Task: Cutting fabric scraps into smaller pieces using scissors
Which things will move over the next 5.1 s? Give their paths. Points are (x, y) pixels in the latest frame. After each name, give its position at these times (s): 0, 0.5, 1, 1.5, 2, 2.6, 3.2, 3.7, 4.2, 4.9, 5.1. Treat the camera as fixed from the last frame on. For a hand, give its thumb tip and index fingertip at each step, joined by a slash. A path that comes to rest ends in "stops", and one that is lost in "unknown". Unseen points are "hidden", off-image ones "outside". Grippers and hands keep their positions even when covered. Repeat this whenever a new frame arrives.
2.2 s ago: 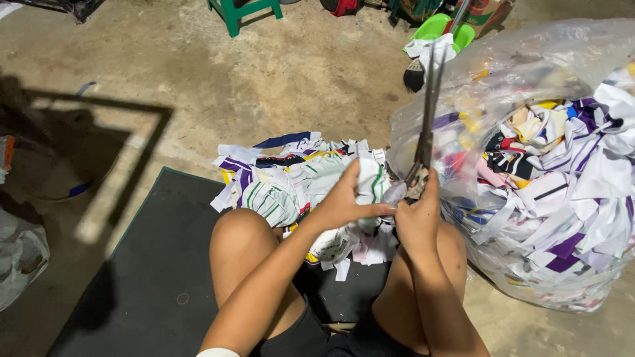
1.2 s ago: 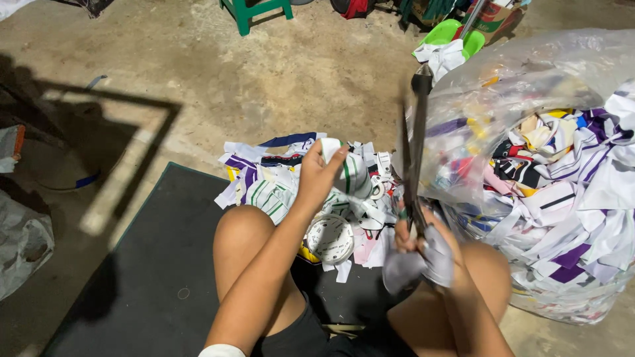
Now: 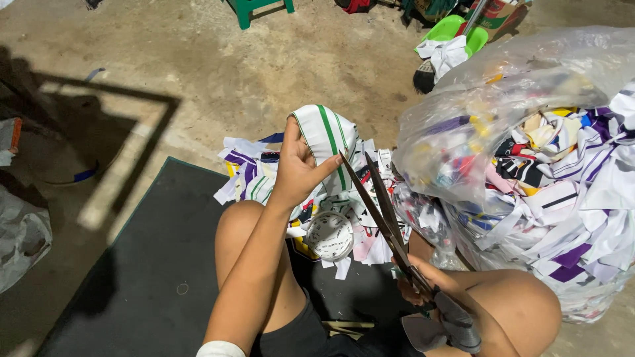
large scissors with cloth-wrapped handles: (399, 253) (401, 249) (402, 246) (400, 242) (398, 238) (397, 239) (398, 240) (397, 239) (393, 237) stops
white fabric with green stripes: (330, 141) (329, 144) (342, 153) (343, 155) (349, 156) (355, 163) (357, 155) (353, 159) stops
left hand: (341, 157)/(319, 117) (343, 160)/(319, 122) (356, 173)/(334, 129) (357, 179)/(336, 133) (362, 184)/(341, 125) (344, 150)/(342, 153) (345, 155)/(324, 177) (336, 152)/(329, 170) (331, 154)/(334, 164) stops
right hand: (417, 295)/(402, 262) (426, 298)/(401, 255) (430, 280)/(391, 260) (435, 280)/(401, 247) (418, 278)/(404, 246) (420, 280)/(406, 247) (419, 285)/(401, 248) (413, 288)/(402, 248) (414, 278)/(403, 246) (414, 280)/(402, 246) (419, 273)/(401, 247)

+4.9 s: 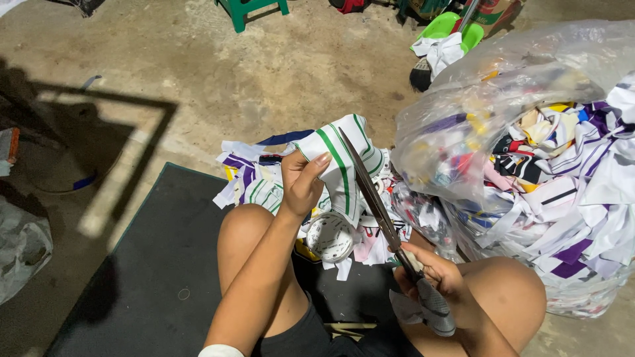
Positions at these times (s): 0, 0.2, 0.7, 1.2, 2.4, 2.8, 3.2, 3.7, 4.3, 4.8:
large scissors with cloth-wrapped handles: (391, 235) (390, 235) (390, 235) (388, 234) (387, 236) (388, 236) (387, 236) (386, 235) (411, 252) (455, 188)
white fabric with green stripes: (344, 161) (345, 162) (344, 161) (344, 159) (339, 156) (339, 157) (337, 157) (337, 155) (310, 152) (353, 177)
left hand: (326, 156)/(328, 168) (326, 157)/(329, 169) (324, 157)/(330, 163) (324, 159)/(324, 172) (320, 160)/(313, 174) (319, 160)/(312, 175) (318, 160)/(313, 173) (317, 160)/(314, 173) (285, 160)/(283, 172) (328, 148)/(331, 154)
right hand: (413, 280)/(401, 245) (418, 272)/(400, 246) (410, 281)/(400, 245) (421, 279)/(397, 248) (423, 275)/(396, 249) (426, 279)/(399, 248) (412, 281)/(398, 248) (411, 283)/(401, 248) (469, 320)/(426, 259) (436, 242)/(445, 204)

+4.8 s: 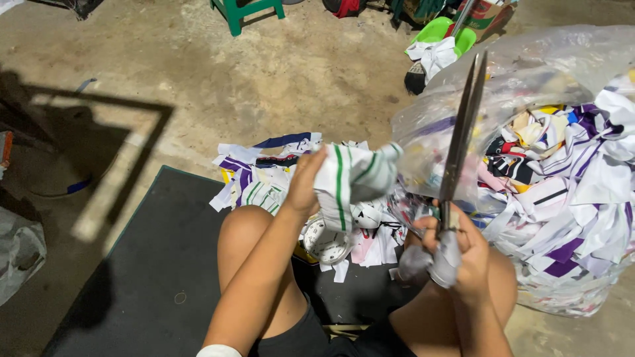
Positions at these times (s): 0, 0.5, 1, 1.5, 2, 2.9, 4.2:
large scissors with cloth-wrapped handles: (449, 188) (442, 158) (443, 155) (432, 157) (394, 227) (389, 250) (389, 235)
white fabric with green stripes: (349, 178) (376, 202) (384, 183) (365, 183) (323, 154) (328, 160) (333, 157)
left hand: (324, 149)/(327, 156) (384, 177)/(357, 196) (373, 162)/(372, 167) (344, 145)/(343, 163) (318, 133)/(310, 159) (308, 134)/(296, 163) (338, 155)/(313, 171)
right hand: (431, 241)/(439, 204) (399, 188)/(425, 178) (400, 179)/(428, 171) (412, 196)/(421, 171) (417, 270)/(377, 233) (408, 290)/(387, 247) (404, 284)/(389, 243)

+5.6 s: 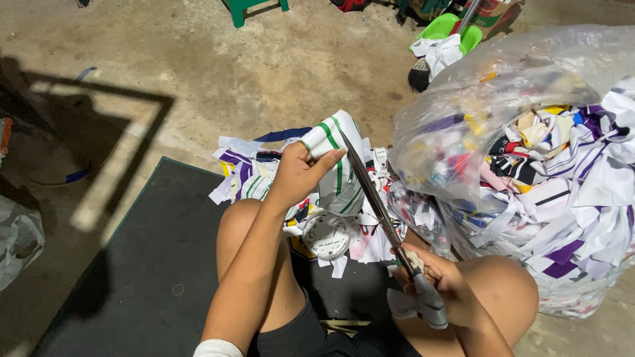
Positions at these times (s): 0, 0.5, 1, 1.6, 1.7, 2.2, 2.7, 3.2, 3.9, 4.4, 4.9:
left hand: (341, 153)/(329, 163) (340, 152)/(325, 163) (339, 157)/(327, 167) (341, 158)/(333, 166) (342, 158)/(331, 166) (341, 157)/(323, 168) (341, 160)/(308, 167) (340, 159)/(312, 166) (340, 161)/(306, 166) (339, 159)/(313, 166) (339, 159)/(324, 164)
right hand: (423, 275)/(400, 247) (411, 281)/(400, 249) (406, 284)/(398, 250) (401, 288)/(395, 253) (406, 282)/(394, 250) (413, 282)/(393, 251) (403, 285)/(394, 252) (406, 280)/(388, 254) (398, 290)/(388, 265) (403, 281)/(391, 251) (401, 283)/(391, 251)

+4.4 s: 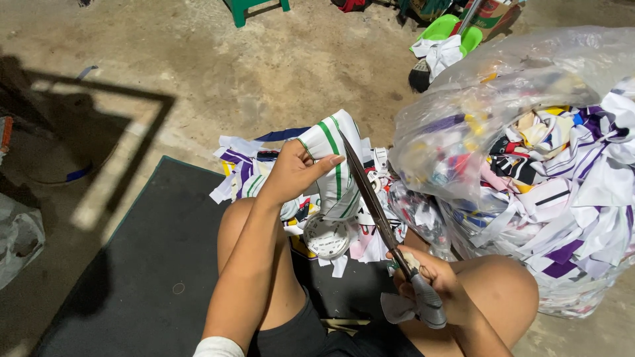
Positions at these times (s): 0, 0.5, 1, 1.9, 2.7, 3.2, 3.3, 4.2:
large scissors with cloth-wrapped handles: (388, 236) (387, 236) (387, 238) (398, 220) (379, 211) (390, 205) (396, 199) (418, 197)
white fabric with green stripes: (337, 162) (338, 161) (337, 160) (323, 209) (339, 223) (340, 153) (345, 150) (347, 165)
left hand: (341, 158)/(315, 165) (341, 158)/(326, 163) (340, 159)/(325, 163) (331, 182)/(320, 177) (356, 179)/(330, 180) (339, 137)/(340, 138) (343, 133)/(333, 146) (334, 124)/(338, 131)
right hand: (404, 280)/(391, 250) (402, 282)/(392, 250) (406, 278)/(393, 251) (413, 271)/(394, 235) (379, 249)/(380, 241) (383, 241)/(389, 219) (387, 239)/(391, 225) (399, 244)/(423, 201)

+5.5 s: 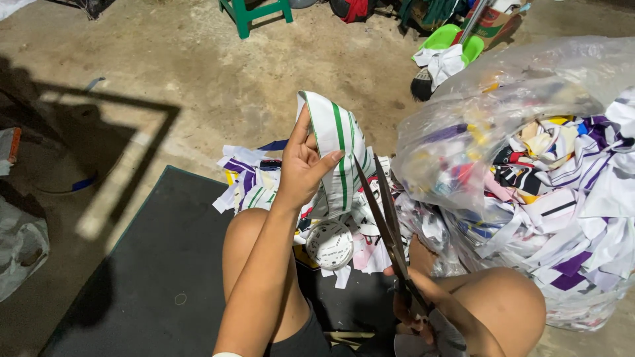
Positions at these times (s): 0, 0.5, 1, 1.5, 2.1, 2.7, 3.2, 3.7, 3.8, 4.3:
large scissors with cloth-wrapped handles: (399, 265) (397, 252) (396, 250) (400, 242) (394, 242) (390, 246) (395, 253) stops
white fabric with green stripes: (339, 151) (340, 151) (350, 156) (366, 174) (363, 179) (346, 172) (347, 173) (345, 169) stops
left hand: (340, 153)/(310, 104) (342, 157)/(312, 108) (355, 168)/(324, 114) (369, 181)/(342, 125) (344, 144)/(340, 158) (332, 141)/(328, 163) (357, 158)/(345, 143) (353, 161)/(341, 146) (352, 161)/(341, 146) (350, 163)/(337, 136)
right hand: (407, 297)/(383, 274) (416, 297)/(381, 266) (402, 310)/(383, 259) (404, 301)/(388, 251) (405, 293)/(387, 252) (404, 296)/(384, 256) (404, 312)/(384, 262) (407, 316)/(382, 268) (404, 313)/(380, 270) (401, 311)/(385, 275)

